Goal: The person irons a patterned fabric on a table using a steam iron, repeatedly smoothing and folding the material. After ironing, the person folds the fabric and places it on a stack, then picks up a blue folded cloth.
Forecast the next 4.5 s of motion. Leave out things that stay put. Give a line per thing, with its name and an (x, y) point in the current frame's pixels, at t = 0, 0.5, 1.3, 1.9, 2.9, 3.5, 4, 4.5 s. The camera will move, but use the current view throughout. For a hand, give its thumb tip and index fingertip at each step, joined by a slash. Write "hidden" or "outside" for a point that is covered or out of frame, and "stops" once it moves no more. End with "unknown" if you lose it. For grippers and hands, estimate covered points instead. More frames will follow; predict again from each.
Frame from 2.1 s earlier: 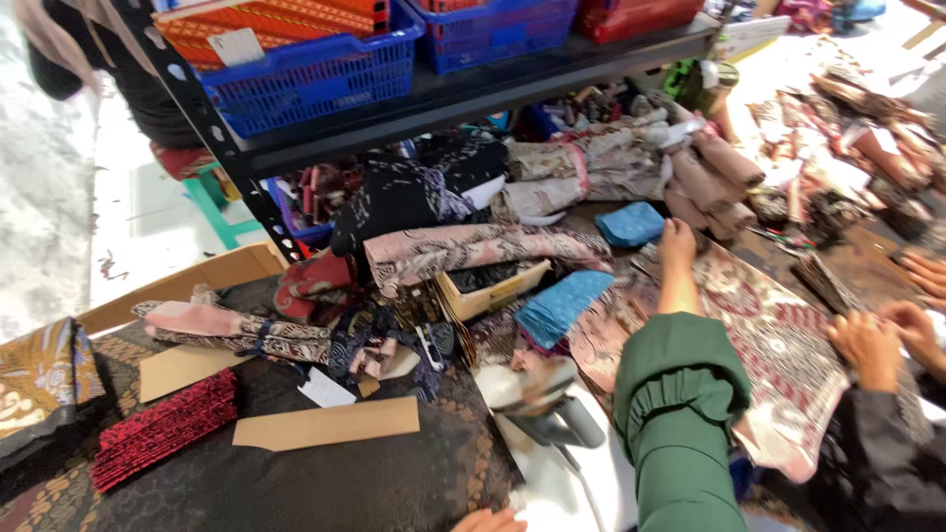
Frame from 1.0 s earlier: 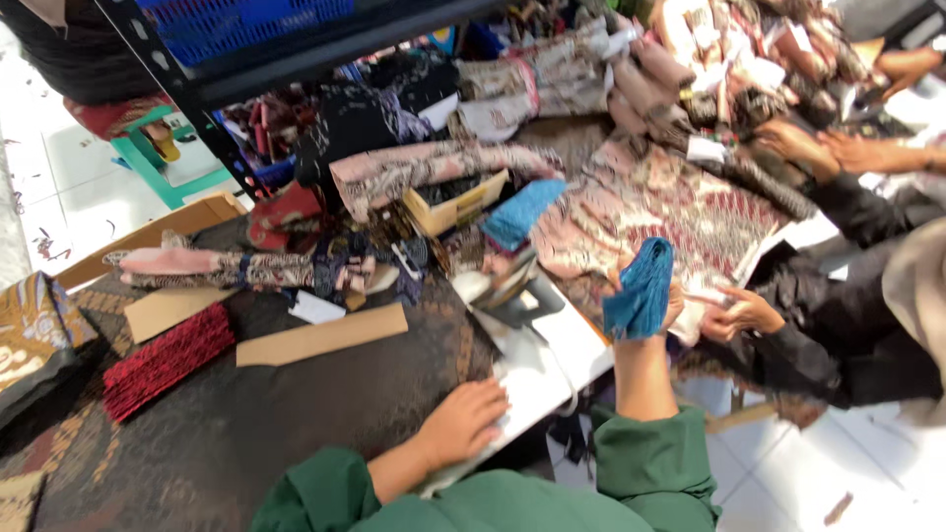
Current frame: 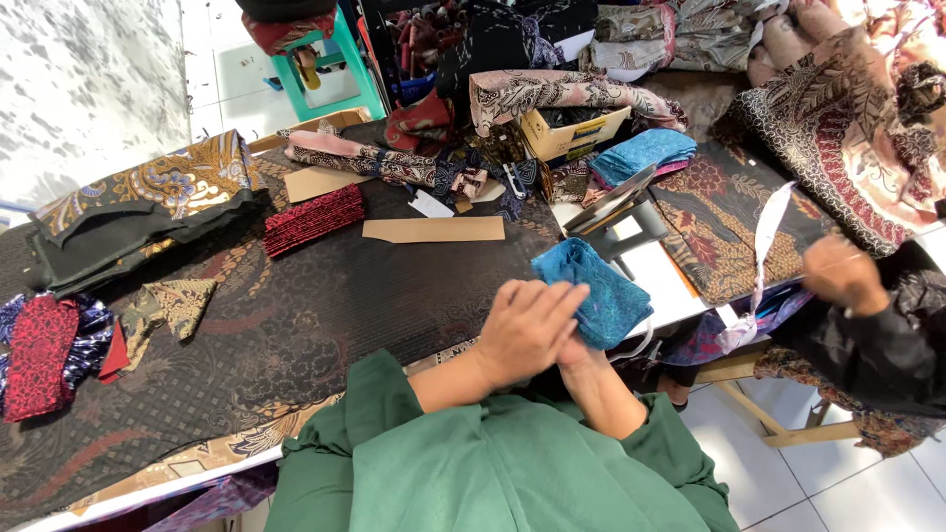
stack of blue patterned fabric pieces: (594, 293) (586, 312) (483, 262) (445, 273) (444, 293) (424, 283) (372, 276) (340, 302)
left hand: (572, 327)/(582, 289) (555, 302)/(581, 268) (463, 234)/(496, 230) (428, 250)/(448, 243) (427, 268)/(445, 253) (404, 264)/(423, 254) (349, 259)/(366, 244) (306, 276)/(329, 254)
right hand: (575, 297)/(557, 282) (568, 291)/(549, 278) (693, 222)/(675, 222) (642, 181)/(635, 148) (641, 185)/(629, 149) (627, 180)/(627, 160) (628, 179)/(625, 155) (623, 165)/(626, 154)

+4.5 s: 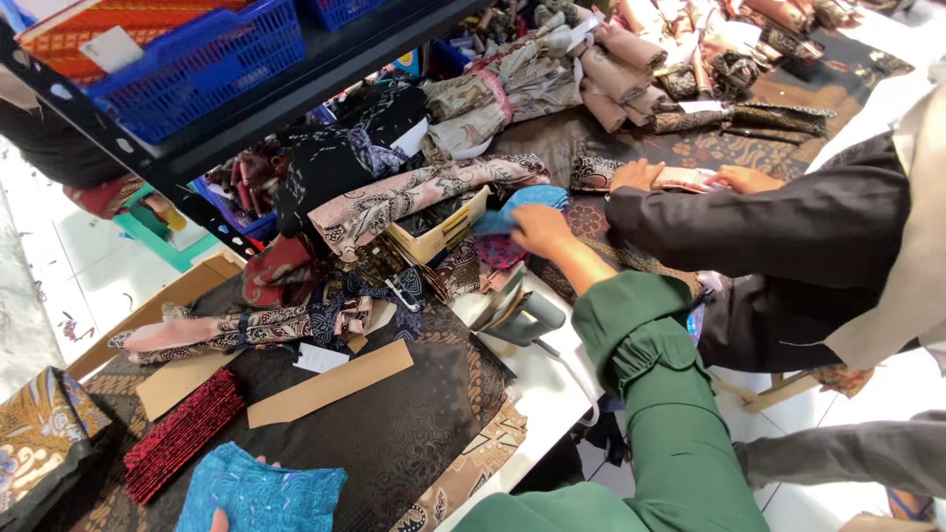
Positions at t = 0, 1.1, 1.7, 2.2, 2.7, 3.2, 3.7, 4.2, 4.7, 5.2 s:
stack of blue patterned fabric pieces: (263, 497) (391, 471) (424, 467) (415, 482) (443, 452) (389, 423) outside outside outside outside
stack of blue patterned fabric pieces: (523, 208) (539, 222) (539, 222) (539, 222) (539, 222) (539, 222) (539, 222) (539, 222) hidden hidden
left hand: (205, 497)/(233, 446) (366, 473)/(385, 433) (415, 475)/(416, 445) (406, 489)/(408, 460) (428, 458)/(436, 433) (384, 441)/(384, 419) outside outside outside outside
right hand: (515, 233)/(514, 221) (643, 338)/(641, 328) (514, 479)/(498, 428) (454, 520)/(443, 461) (489, 474)/(474, 451) (443, 531)/(448, 450) outside/(393, 479) (406, 496)/(393, 457) (395, 479)/(386, 456) outside

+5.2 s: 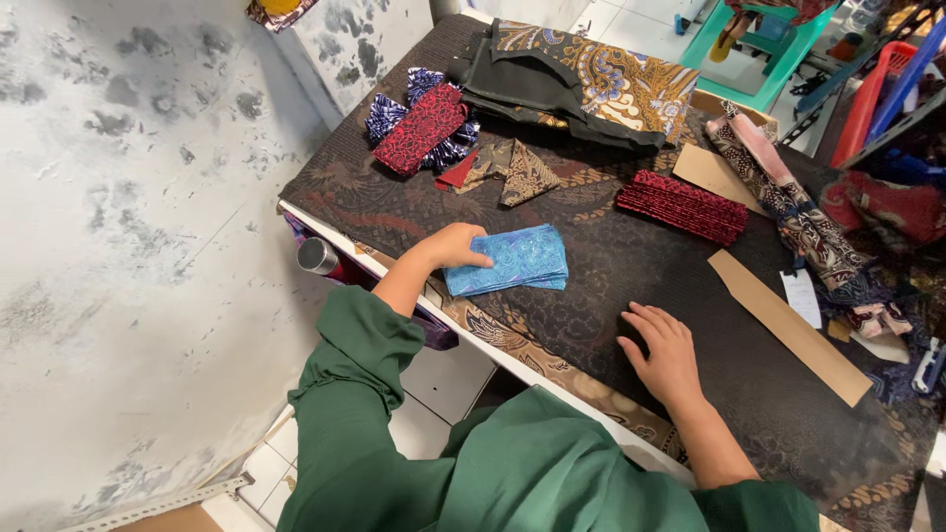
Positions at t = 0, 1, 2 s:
stack of blue patterned fabric pieces: (507, 260) (495, 208) (495, 208)
left hand: (489, 266)/(486, 244) (609, 244)/(625, 205) (655, 205)/(660, 188)
right hand: (624, 340)/(628, 313) (686, 264)/(719, 223) (691, 216)/(702, 194)

